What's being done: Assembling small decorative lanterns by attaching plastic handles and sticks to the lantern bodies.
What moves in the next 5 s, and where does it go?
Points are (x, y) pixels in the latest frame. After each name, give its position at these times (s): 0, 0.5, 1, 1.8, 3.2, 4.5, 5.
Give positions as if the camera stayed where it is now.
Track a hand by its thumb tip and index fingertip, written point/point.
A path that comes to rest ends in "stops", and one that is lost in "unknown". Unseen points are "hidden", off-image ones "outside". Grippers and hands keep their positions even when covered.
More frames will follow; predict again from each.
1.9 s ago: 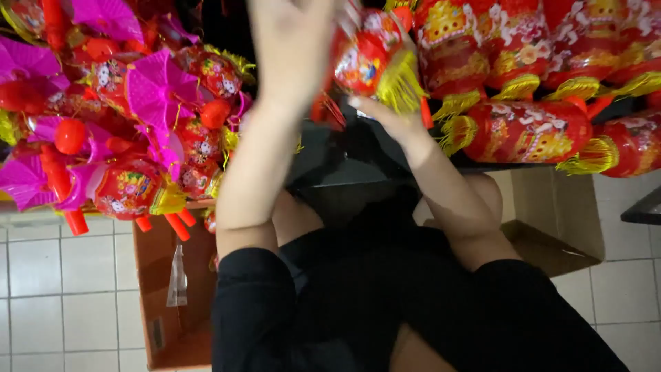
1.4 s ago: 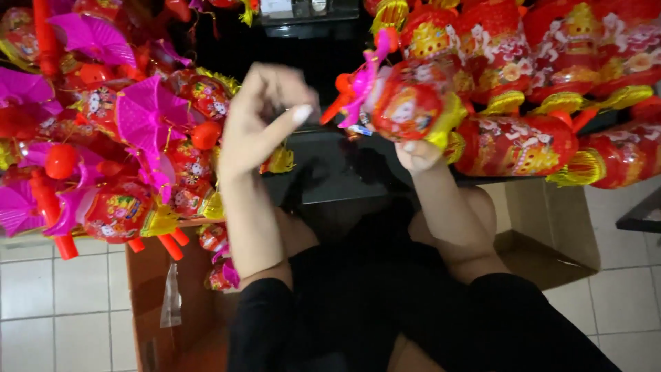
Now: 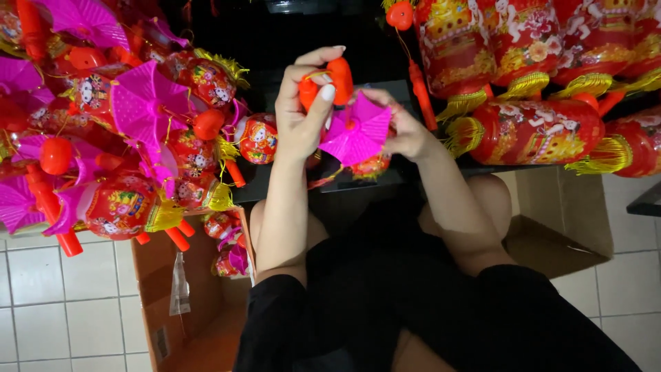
small red lantern with pink roof: (364, 143) (391, 113) (387, 100) (387, 96) (371, 106) (374, 94) (364, 106)
red plastic handle tube: (309, 95) (305, 128) (319, 133) (347, 133) (343, 151) (344, 151) (319, 149)
left hand: (329, 88)/(326, 82) (309, 80)/(303, 70) (335, 87)/(321, 83) (383, 117)/(369, 72) (347, 131)/(352, 73) (387, 117)/(352, 63) (366, 142)/(349, 70)
right hand: (372, 149)/(358, 93) (395, 144)/(387, 103) (399, 125)/(389, 89) (382, 134)/(401, 63) (408, 122)/(381, 94) (362, 117)/(412, 79) (362, 151)/(366, 143)

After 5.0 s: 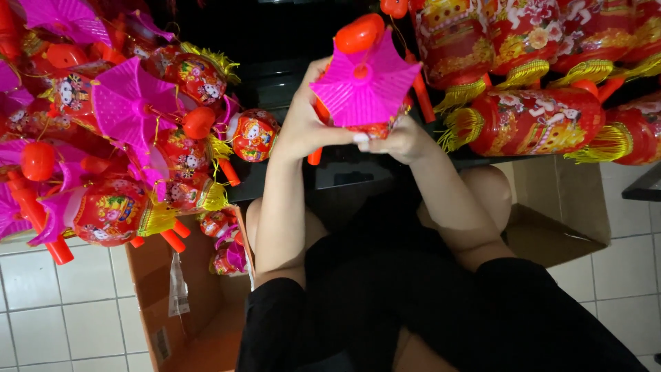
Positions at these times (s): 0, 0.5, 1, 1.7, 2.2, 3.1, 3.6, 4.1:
small red lantern with pink roof: (362, 98) (340, 84) (366, 112) (383, 77) (368, 86) (368, 119) (360, 100) (322, 88)
red plastic handle tube: (316, 145) (305, 140) (306, 135) (325, 125) (338, 103) (448, 77) (456, 65) (402, 76)
left hand: (364, 136)/(345, 60) (326, 114)/(312, 50) (343, 123)/(331, 52) (343, 72)/(330, 47) (346, 93)/(357, 85) (374, 136)/(365, 92) (372, 134)/(357, 64) (350, 99)/(295, 86)
right hand: (360, 145)/(364, 136) (369, 146)/(360, 120) (382, 151)/(362, 92) (370, 106)/(384, 66) (351, 116)/(372, 77) (434, 88)/(430, 70) (459, 52)/(466, 15) (394, 78)/(399, 56)

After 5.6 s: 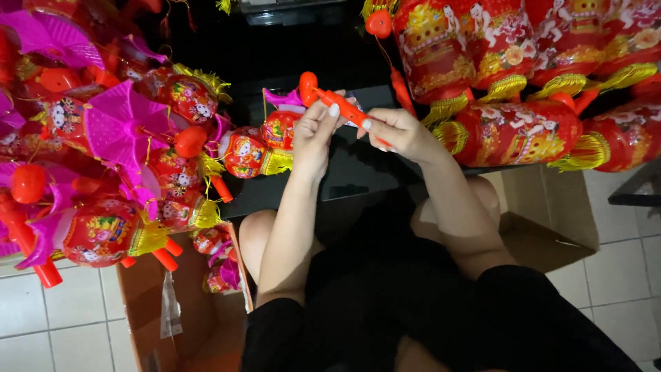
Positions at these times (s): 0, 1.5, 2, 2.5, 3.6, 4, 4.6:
red plastic handle tube: (364, 122) (358, 109) (362, 106) (359, 109) (360, 122) (357, 123) (352, 92)
left hand: (336, 107)/(340, 92) (308, 103)/(310, 87) (312, 104)/(311, 87) (309, 103)/(310, 87) (326, 106)/(322, 99) (319, 105)/(317, 99) (327, 107)/(323, 111)
right hand: (364, 120)/(367, 140) (360, 118)/(363, 110) (362, 112)/(365, 107) (364, 117)/(368, 113) (353, 132)/(364, 123) (357, 128)/(359, 139) (366, 114)/(359, 116)

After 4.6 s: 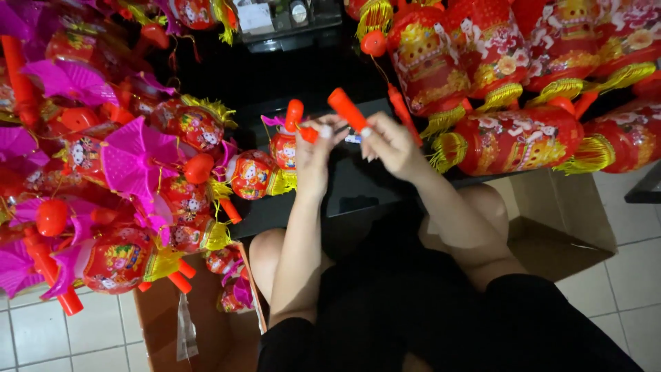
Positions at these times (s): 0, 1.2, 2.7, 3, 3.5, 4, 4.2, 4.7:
small red lantern with pink roof: (285, 148) (285, 148) (298, 139) stops
red plastic handle tube: (350, 113) (332, 136) (360, 153) (358, 152) (356, 140) (355, 145) (357, 142) (359, 147)
blue and white battery: (353, 138) hidden (369, 109) (370, 107) (369, 114) hidden hidden hidden
blue and white battery: (351, 120) (351, 120) hidden hidden hidden (380, 109) stops
left hand: (327, 129)/(324, 132) (329, 126)/(315, 133) (362, 146)/(344, 150) (366, 147)/(346, 151) (364, 142)/(343, 150) (364, 140)/(343, 150) (362, 144)/(339, 146) (368, 148)/(346, 153)
right hand: (365, 133)/(359, 135) (341, 136)/(345, 109) (376, 96)/(373, 89) (381, 93)/(380, 86) (369, 108)/(370, 104) (376, 104)/(370, 85) (381, 98)/(380, 83) (385, 93)/(385, 87)

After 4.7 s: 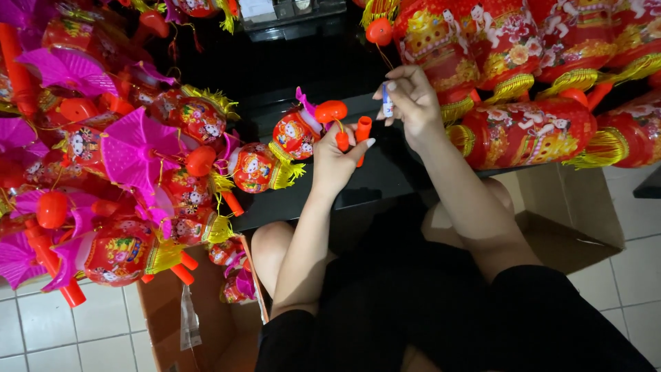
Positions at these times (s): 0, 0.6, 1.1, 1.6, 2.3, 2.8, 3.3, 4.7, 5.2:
small red lantern with pink roof: (295, 133) (295, 133) (295, 135) (294, 134) (292, 133) (293, 134) (287, 132) (279, 122) (278, 121)
red plastic handle tube: (362, 141) (360, 142) (362, 140) (361, 134) (355, 141) (356, 144) (346, 134) (358, 138) (360, 137)
blue and white battery: (387, 100) (382, 109) (382, 110) (373, 108) (358, 114) (357, 119) (338, 101) hidden hidden
left hand: (370, 142)/(348, 147) (369, 142)/(350, 147) (369, 144)/(354, 149) (367, 138)/(350, 146) (364, 134)/(343, 144) (364, 136)/(343, 146) (353, 123)/(330, 135) (316, 117)/(318, 105) (322, 116)/(317, 102)
right hand: (389, 85)/(389, 79) (365, 117)/(370, 108) (370, 119)/(375, 87) (377, 102)/(378, 90) (359, 116)/(357, 110) (359, 119)/(354, 114) (347, 152)/(340, 129) (357, 144)/(352, 131) (363, 142)/(355, 134)

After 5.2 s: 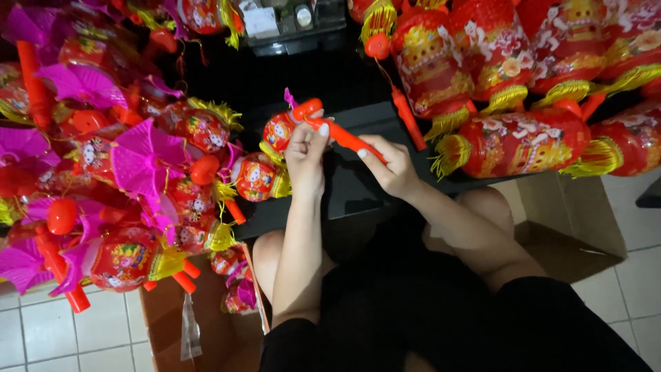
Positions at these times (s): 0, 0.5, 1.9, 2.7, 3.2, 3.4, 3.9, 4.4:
small red lantern with pink roof: (281, 131) (282, 132) (285, 129) (287, 128) (288, 128) (288, 126) (292, 126) (291, 118)
red plastic handle tube: (360, 147) (362, 150) (366, 145) (370, 150) (369, 148) (371, 153) (379, 159) (369, 147)
left hand: (323, 126)/(319, 113) (331, 128)/(319, 116) (342, 130)/(334, 113) (345, 134)/(338, 118) (349, 134)/(342, 117) (348, 134)/(341, 118) (354, 140)/(347, 118) (349, 135)/(337, 120)
right hand: (363, 152)/(355, 144) (354, 157)/(355, 140) (364, 146)/(359, 136) (362, 139)/(362, 165) (366, 149)/(360, 145) (366, 144)/(357, 143) (368, 135)/(371, 165) (356, 149)/(358, 134)

